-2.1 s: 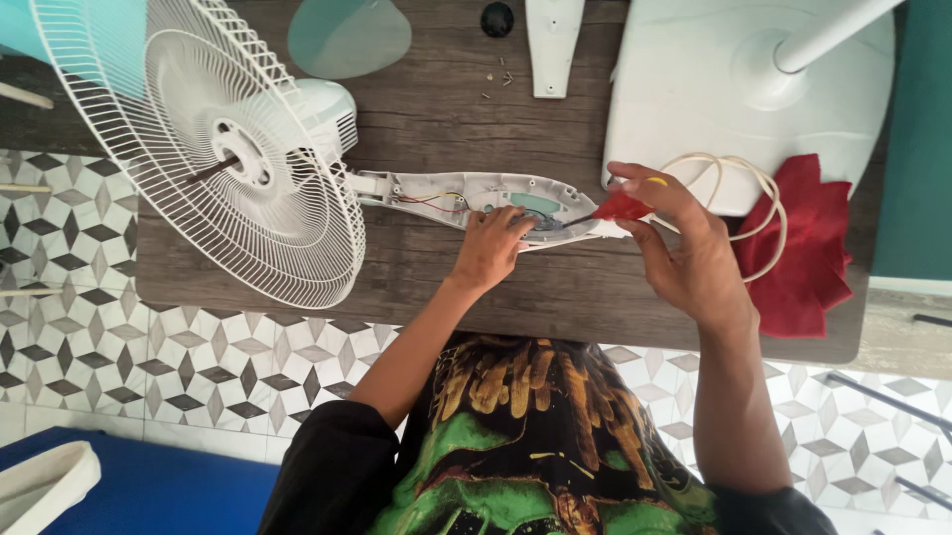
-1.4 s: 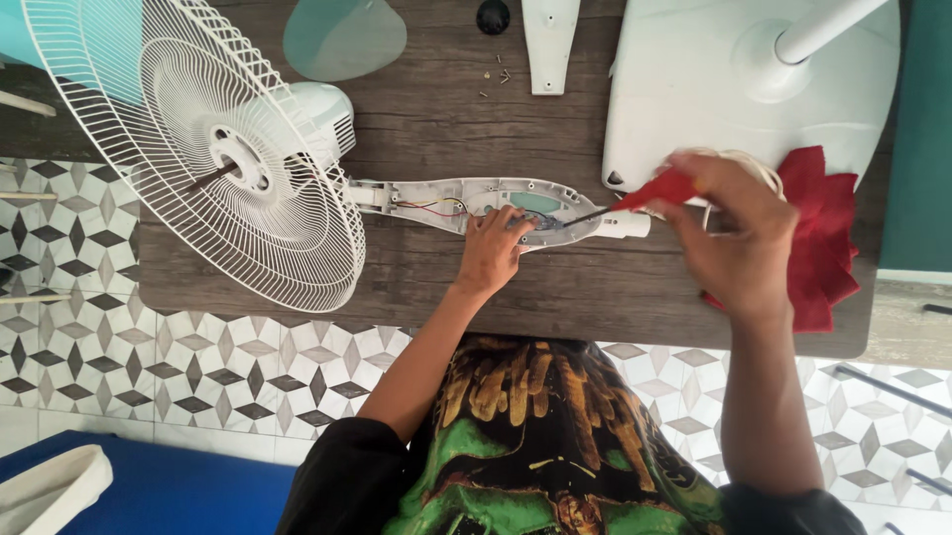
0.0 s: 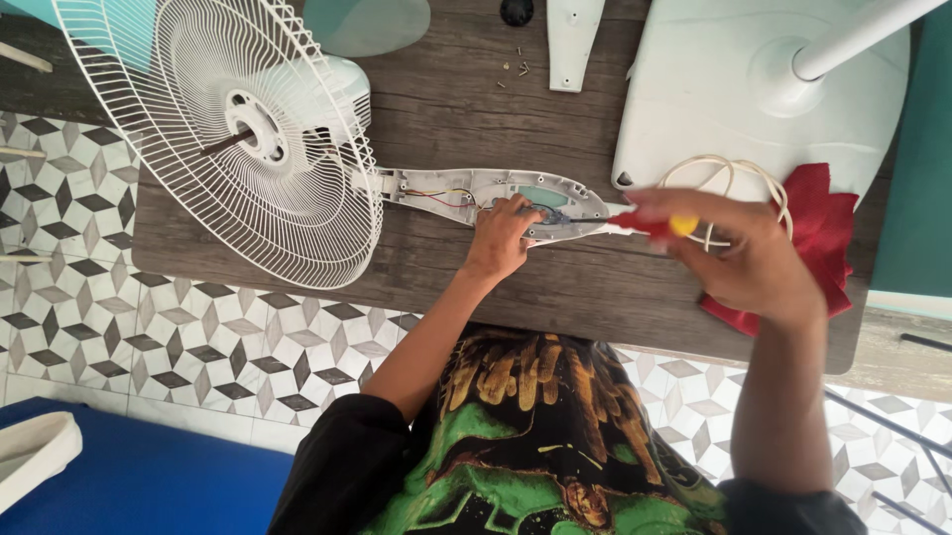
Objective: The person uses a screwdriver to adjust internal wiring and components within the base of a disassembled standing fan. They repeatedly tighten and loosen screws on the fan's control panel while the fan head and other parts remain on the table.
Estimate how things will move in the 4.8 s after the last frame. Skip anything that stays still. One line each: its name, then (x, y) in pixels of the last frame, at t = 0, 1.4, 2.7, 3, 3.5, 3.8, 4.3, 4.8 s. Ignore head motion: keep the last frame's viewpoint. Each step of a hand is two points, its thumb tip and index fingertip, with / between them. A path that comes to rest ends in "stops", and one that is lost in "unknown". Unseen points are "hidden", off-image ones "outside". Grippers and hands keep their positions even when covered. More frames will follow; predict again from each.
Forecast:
red screwdriver with yellow cap: (634, 221) (634, 270) (640, 217) (694, 143) (622, 85) (620, 80) (663, 107) (742, 223)
left hand: (529, 244)/(544, 217) (529, 246)/(545, 219) (538, 244)/(547, 218) (540, 239)/(552, 210) (538, 240)/(552, 212) (538, 243)/(553, 213) (541, 247)/(551, 214) (534, 241)/(524, 205)
right hand: (656, 252)/(643, 213) (649, 307)/(629, 291) (639, 234)/(667, 195) (707, 139)/(761, 117) (628, 94)/(674, 77) (626, 84)/(673, 66) (683, 110)/(731, 95) (779, 231)/(814, 220)

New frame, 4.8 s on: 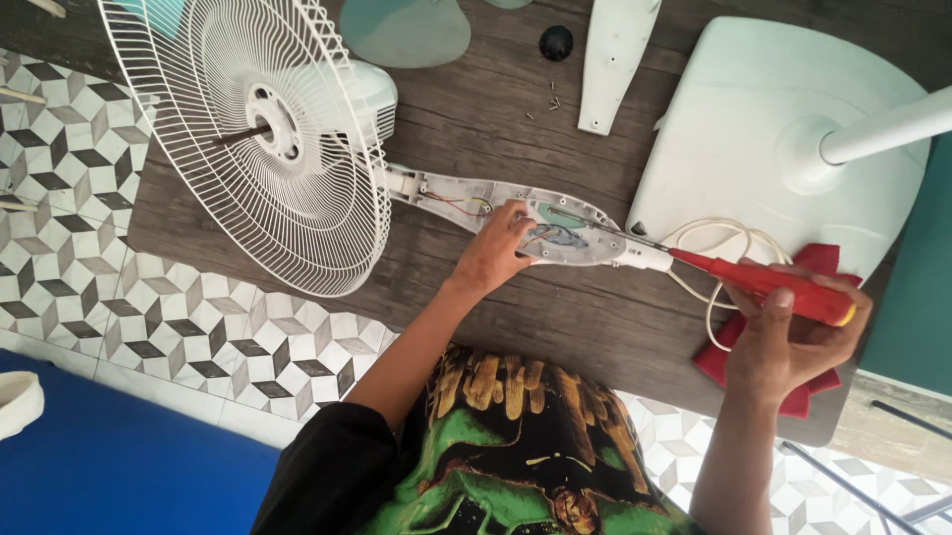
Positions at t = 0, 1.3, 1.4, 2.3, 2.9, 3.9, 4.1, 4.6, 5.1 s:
red screwdriver with yellow cap: (744, 278) (687, 267) (686, 267) (686, 266) (691, 264) (683, 267) stops
right hand: (779, 291)/(812, 285) (716, 272)/(754, 260) (714, 273)/(749, 267) (705, 272)/(744, 267) (706, 267)/(743, 262) (701, 273)/(740, 268) (696, 270)/(738, 268) (696, 271)/(742, 270) (686, 272)/(731, 270)

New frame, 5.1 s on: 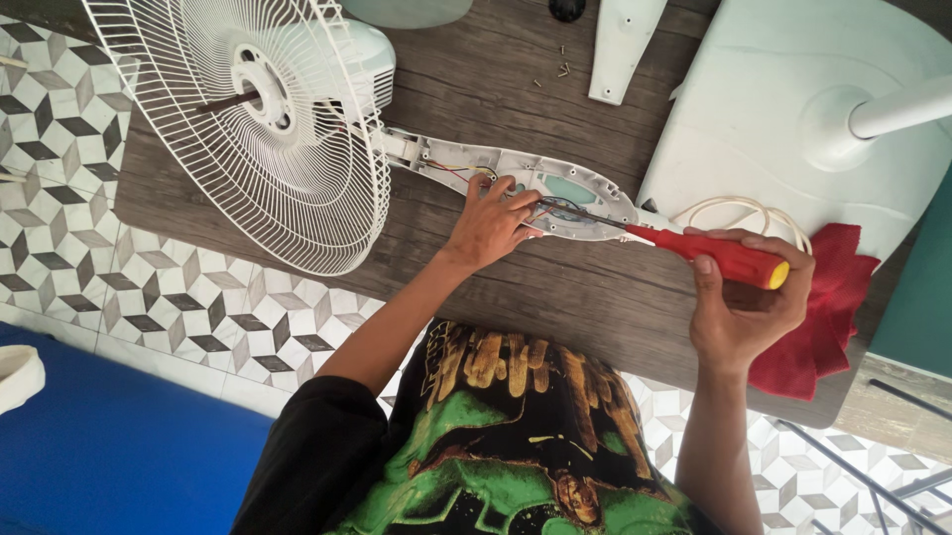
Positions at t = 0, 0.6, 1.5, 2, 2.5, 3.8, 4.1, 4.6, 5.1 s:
red screwdriver with yellow cap: (689, 247) (625, 244) (655, 245) (662, 242) (668, 246) (668, 247) (669, 246) (656, 248) (653, 240)
right hand: (698, 250)/(746, 249) (629, 268)/(661, 240) (657, 262)/(698, 241) (662, 255)/(705, 236) (670, 261)/(716, 239) (671, 261)/(715, 237) (672, 260)/(717, 238) (648, 268)/(702, 242) (643, 253)/(695, 228)

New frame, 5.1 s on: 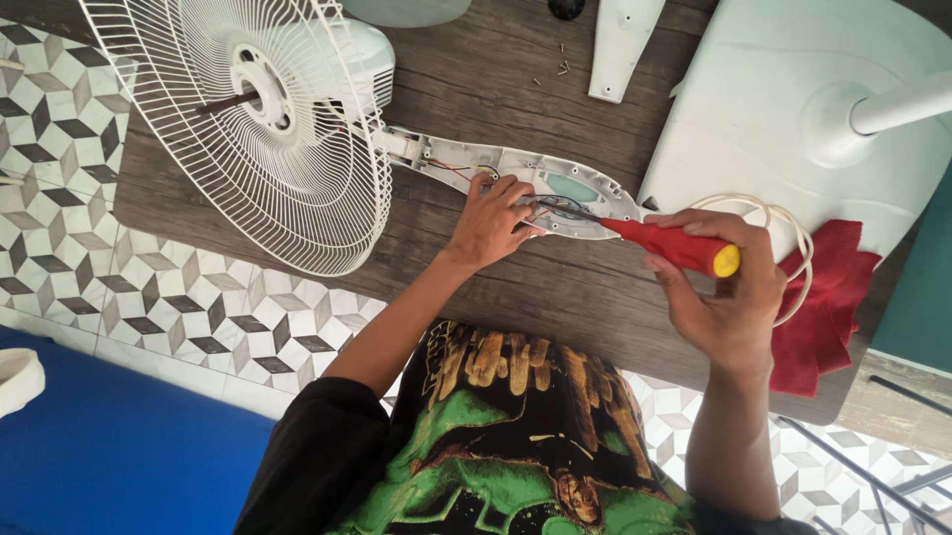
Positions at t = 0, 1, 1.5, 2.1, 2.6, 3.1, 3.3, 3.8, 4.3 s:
red screwdriver with yellow cap: (653, 239) (622, 208) (612, 199) (582, 185) (582, 182) (590, 195) (583, 211) (605, 205) (622, 215)
left hand: (537, 238)/(529, 216) (538, 238)/(529, 215) (541, 240)/(533, 210) (559, 202)/(564, 188) (565, 196)/(560, 172) (577, 209)/(577, 183) (577, 226)/(590, 198) (580, 214)/(592, 186) (594, 247)/(597, 200)
right hand: (644, 253)/(695, 227) (605, 228)/(648, 186) (577, 173)/(645, 179) (573, 222)/(603, 138) (567, 197)/(612, 147) (568, 218)/(595, 159) (577, 237)/(594, 190) (596, 224)/(621, 177) (587, 215)/(622, 179)

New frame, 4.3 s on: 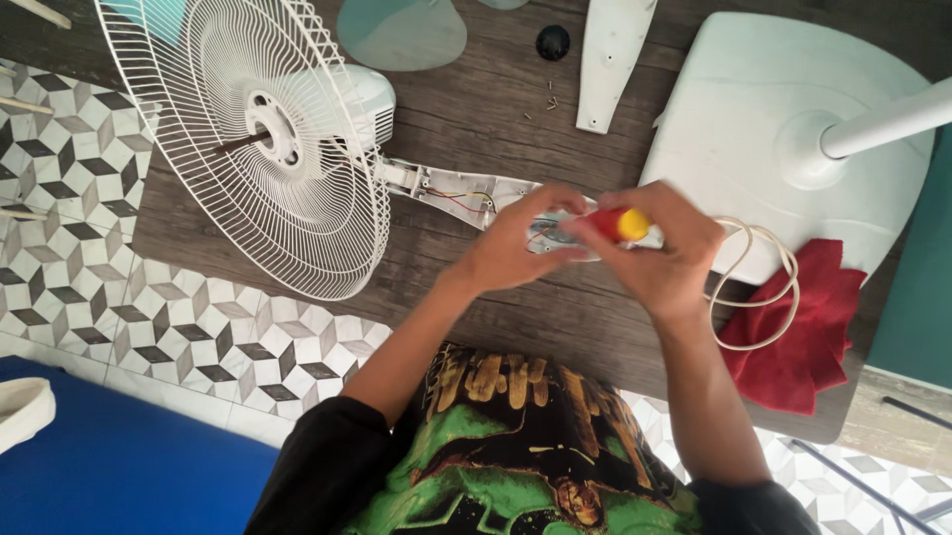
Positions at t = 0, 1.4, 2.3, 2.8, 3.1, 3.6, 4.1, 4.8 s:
red screwdriver with yellow cap: (602, 224) (575, 214) (567, 201) (565, 217) (564, 208) (583, 214) (596, 216) (526, 182)
left hand: (580, 257)/(579, 213) (561, 229)/(563, 203) (560, 224)/(561, 198) (557, 234)/(568, 194) (562, 231)/(562, 198) (569, 229)/(575, 201) (573, 230)/(573, 192) (469, 114)/(491, 39)
right hand: (568, 225)/(597, 190) (572, 251)/(596, 183) (566, 226)/(581, 180) (574, 245)/(572, 210) (557, 252)/(575, 190) (595, 245)/(600, 195) (569, 220)/(603, 196) (576, 294)/(553, 187)

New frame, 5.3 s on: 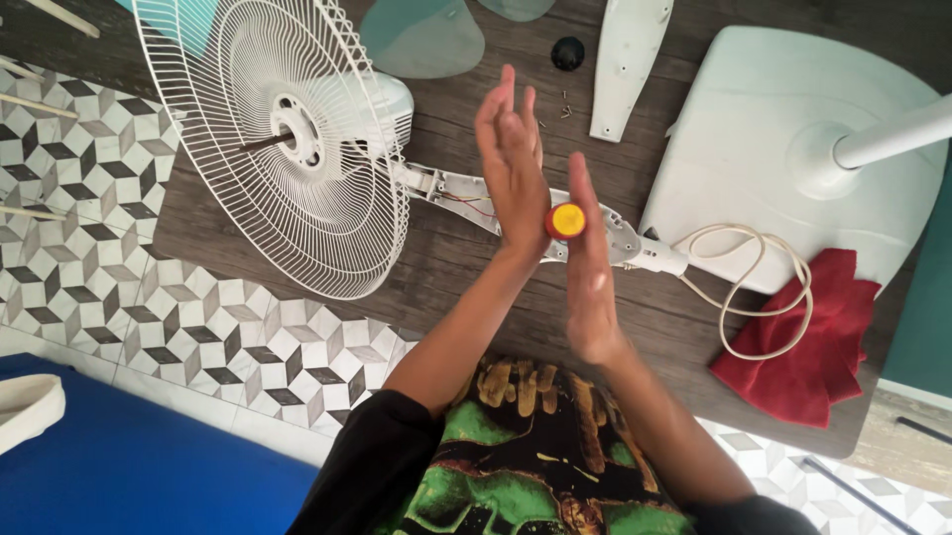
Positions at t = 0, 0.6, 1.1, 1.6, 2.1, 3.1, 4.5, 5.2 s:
red screwdriver with yellow cap: (562, 223) (622, 193) (620, 219) (589, 201) (610, 175) (582, 190) (536, 248) (446, 263)
left hand: (506, 123)/(508, 87) (602, 179)/(604, 99) (591, 205)/(588, 118) (626, 224)/(614, 179) (592, 196)/(588, 151) (531, 266)/(538, 225) (526, 240)/(542, 219) (530, 250)/(546, 228)
right hand: (607, 261)/(586, 160) (681, 154)/(649, 90) (673, 176)/(656, 99) (572, 215)/(614, 200) (593, 204)/(593, 160) (584, 207)/(602, 162) (567, 245)/(558, 188) (517, 303)/(506, 284)

